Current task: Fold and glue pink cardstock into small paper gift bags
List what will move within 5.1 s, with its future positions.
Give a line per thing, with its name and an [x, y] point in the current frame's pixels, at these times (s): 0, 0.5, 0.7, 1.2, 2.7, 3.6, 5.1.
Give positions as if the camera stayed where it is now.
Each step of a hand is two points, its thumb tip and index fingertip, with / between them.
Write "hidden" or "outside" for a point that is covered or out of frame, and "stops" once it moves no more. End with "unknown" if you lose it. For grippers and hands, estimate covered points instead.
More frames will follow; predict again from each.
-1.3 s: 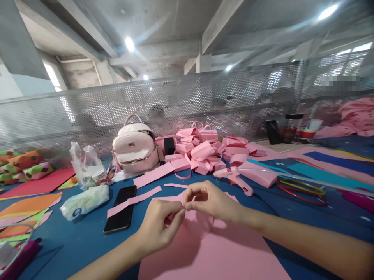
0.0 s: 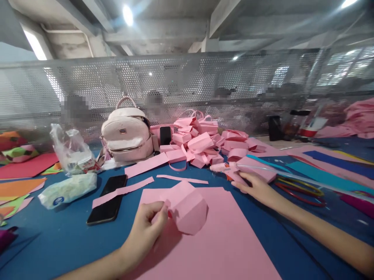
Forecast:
pink hot glue gun: [231, 170] [216, 190] [206, 202] [200, 200] [211, 208] stops
left hand: [170, 202]/[159, 230] [167, 197]/[157, 222] [168, 196]/[160, 220] [170, 198]/[161, 221] [176, 202]/[163, 227] stops

